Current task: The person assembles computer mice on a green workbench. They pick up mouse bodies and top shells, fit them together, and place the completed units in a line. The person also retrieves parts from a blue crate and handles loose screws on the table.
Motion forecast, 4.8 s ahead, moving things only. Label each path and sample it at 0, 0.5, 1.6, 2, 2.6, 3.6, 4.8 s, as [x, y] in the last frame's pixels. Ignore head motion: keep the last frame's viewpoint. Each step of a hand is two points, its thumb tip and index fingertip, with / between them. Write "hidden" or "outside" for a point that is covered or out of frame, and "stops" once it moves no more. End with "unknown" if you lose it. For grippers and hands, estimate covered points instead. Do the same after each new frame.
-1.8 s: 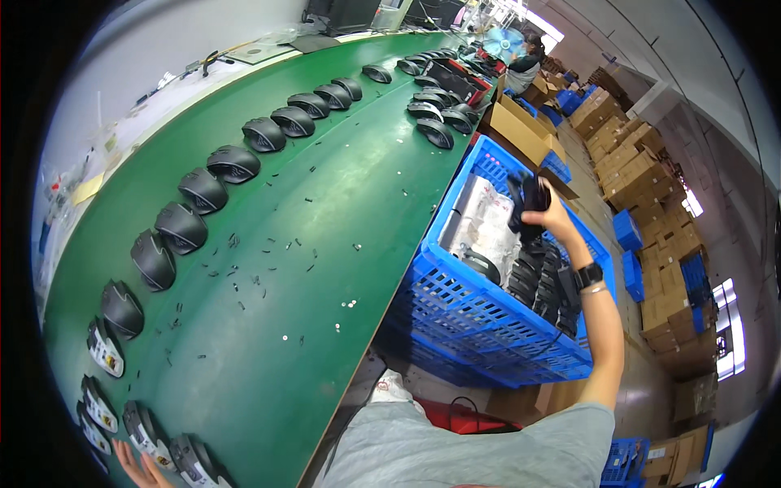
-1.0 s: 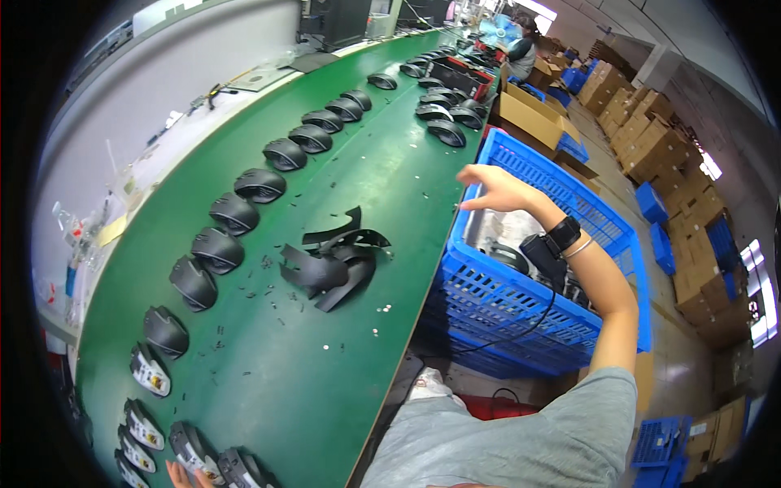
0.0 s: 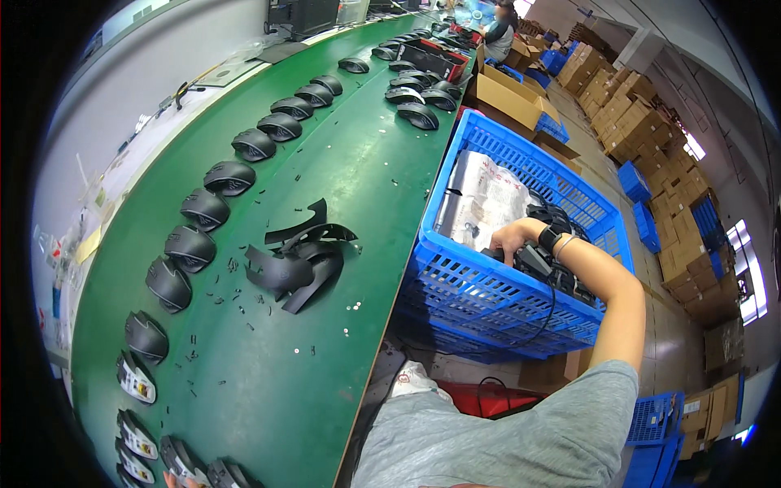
small bunch of black mouse shells: [497, 255] hidden [337, 180] [355, 204] stops
black mouse top shell: hidden hidden hidden [354, 167] [332, 156] [159, 343] [168, 338]
black and silver mouse body: [135, 377] [135, 377] [135, 377] [135, 377] [135, 377] [135, 377] [150, 347]
left hand: [186, 478]/[167, 471] [185, 477]/[170, 471] [195, 485]/[179, 479] outside/[172, 484] [187, 461]/[152, 440] [139, 350]/[147, 354] [134, 343]/[137, 324]
right hand: [511, 273]/[499, 266] [498, 279]/[491, 272] [368, 192]/[355, 169] [372, 175]/[338, 165] [333, 152]/[331, 149] [180, 367]/[143, 325] [181, 363]/[161, 314]

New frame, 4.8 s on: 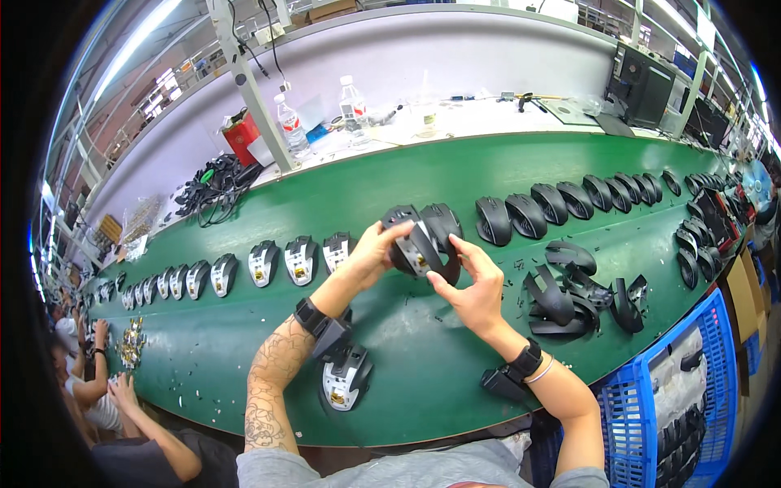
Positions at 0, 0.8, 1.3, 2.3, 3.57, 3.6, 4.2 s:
stack of black mouse shells: hidden hidden hidden [680, 440] [658, 445] stops
black mouse top shell: [437, 253] [442, 251] [432, 247] [427, 240] [458, 240] stops
black and silver mouse body: [410, 242] [434, 245] [423, 240] [422, 234] [457, 236] stops
left hand: [406, 227]/[413, 220] [434, 236]/[427, 230] [440, 244]/[414, 216] [407, 207]/[414, 215] [379, 253]/[367, 229] [379, 254]/[367, 229] [377, 267]/[367, 244]
right hand: [434, 275]/[455, 237] [437, 271]/[451, 232] [465, 252]/[451, 253] [443, 237]/[452, 232] [671, 436]/[688, 425] [672, 437]/[688, 428] [650, 459]/[672, 437]

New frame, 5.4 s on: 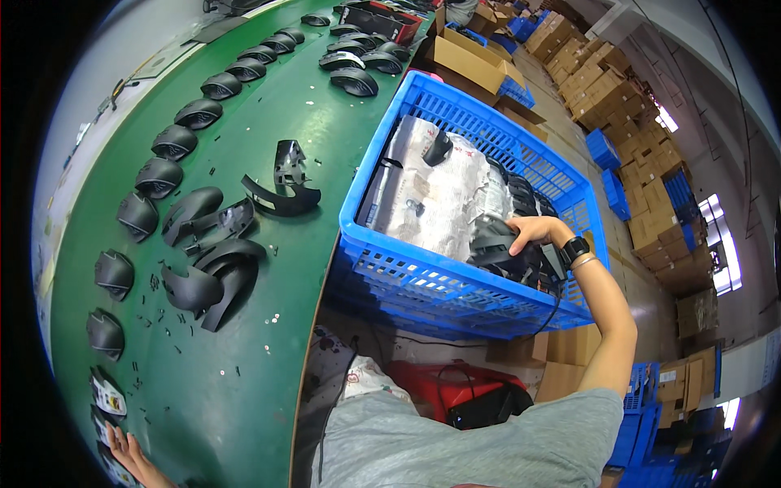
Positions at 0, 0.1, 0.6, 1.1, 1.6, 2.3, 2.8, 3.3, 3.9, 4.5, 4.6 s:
stack of black mouse shells: [493, 244] [496, 258] [490, 261] [494, 257] [540, 204] hidden hidden hidden hidden hidden hidden
black mouse top shell: [192, 288] [192, 288] [192, 288] [192, 288] [192, 288] [192, 288] [192, 288] [192, 288] [177, 278] [103, 362] [99, 365]
left hand: [127, 435]/[110, 426] [128, 433]/[110, 424] [133, 439]/[117, 431] [136, 439]/[119, 431] [141, 448]/[116, 433] unknown
right hand: [509, 259]/[498, 247] [511, 274]/[497, 260] [504, 283]/[496, 281] [502, 274]/[497, 259] [552, 205]/[537, 182] unknown

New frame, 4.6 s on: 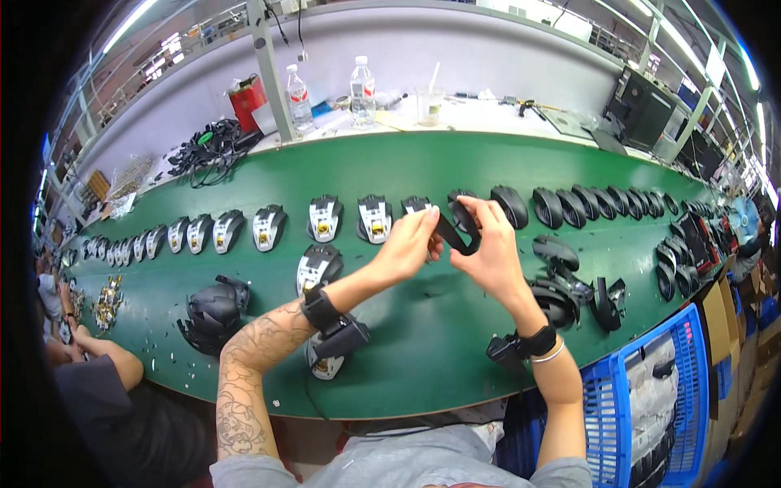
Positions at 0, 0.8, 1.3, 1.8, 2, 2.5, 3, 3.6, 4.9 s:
black mouse top shell: [458, 228] [488, 218] [482, 218] [478, 227] [479, 221] [465, 207] [465, 214] [475, 217] [496, 200]
black and silver mouse body: [416, 207] [428, 226] [453, 216] [466, 231] [469, 223] [453, 205] [457, 212] [468, 214] [495, 196]
black mouse top shell: [555, 251] [555, 251] [555, 251] [555, 251] [555, 251] [555, 251] [555, 251] [547, 249] [486, 222]
left hand: [435, 209]/[440, 236] [432, 234]/[411, 196] [440, 191]/[457, 201] [458, 219]/[457, 215] [469, 232]/[457, 212] [457, 217]/[441, 194] [435, 194]/[445, 201] [455, 204]/[458, 206] [460, 210]/[458, 214]
right hand: [460, 249]/[465, 201] [480, 242]/[485, 218] [465, 242]/[489, 214] [461, 245]/[478, 220] [458, 249]/[474, 218] [481, 228]/[470, 228] [479, 228]/[472, 233] [545, 246]/[557, 221] [485, 239]/[502, 209]

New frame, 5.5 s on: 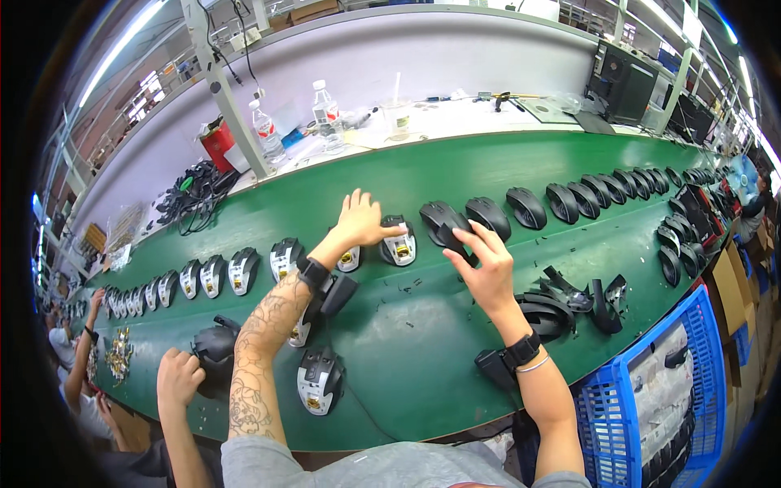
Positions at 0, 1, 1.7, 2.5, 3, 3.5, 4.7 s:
black mouse top shell: [459, 242] [436, 251] [420, 245] [427, 250] [425, 249] [425, 247] [437, 232]
black and silver mouse body: [397, 240] [419, 250] [423, 239] [434, 246] [437, 245] [438, 242] [443, 227]
left hand: [407, 232]/[383, 214] [423, 237]/[422, 230] [420, 247]/[404, 223] [394, 222]/[408, 229] [420, 245]/[408, 226] [421, 249]/[413, 228] [426, 209]/[415, 210]
right hand: [450, 252]/[462, 228] [427, 274]/[449, 233] [444, 251]/[438, 247] [430, 276]/[446, 243] [430, 268]/[447, 238] [447, 249]/[439, 257] [521, 315]/[528, 293]

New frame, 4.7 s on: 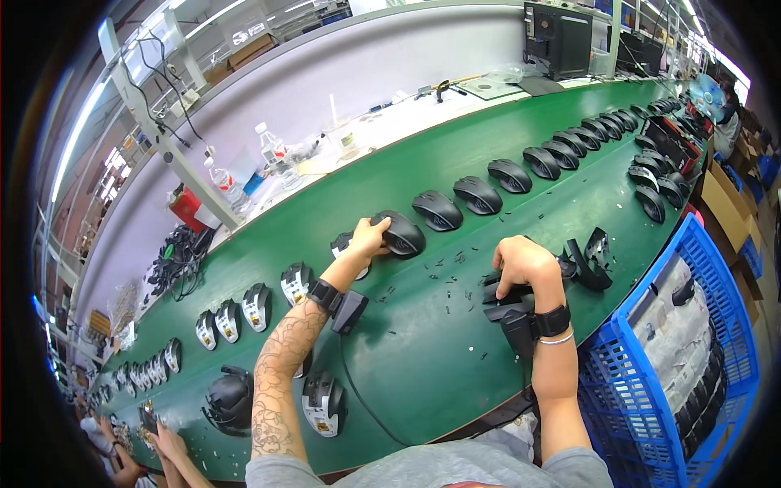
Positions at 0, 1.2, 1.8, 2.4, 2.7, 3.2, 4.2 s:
black mouse top shell: [503, 284] [429, 252] [428, 265] [417, 263] [426, 264] [441, 272] [403, 265]
black and silver mouse body: [347, 251] [347, 251] [347, 251] [376, 245] [373, 241] [380, 262] [385, 267]
left hand: [389, 218]/[381, 221] [404, 249]/[420, 261] [411, 249]/[431, 248] [390, 248]/[358, 232] [392, 249]/[364, 221] [368, 241]/[393, 242] [385, 255]/[385, 245]
right hand: [504, 297]/[507, 273] [427, 278]/[427, 238] [421, 281]/[419, 245] [418, 281]/[420, 257] [433, 286]/[425, 254] [439, 282]/[441, 238] [398, 286]/[403, 240]

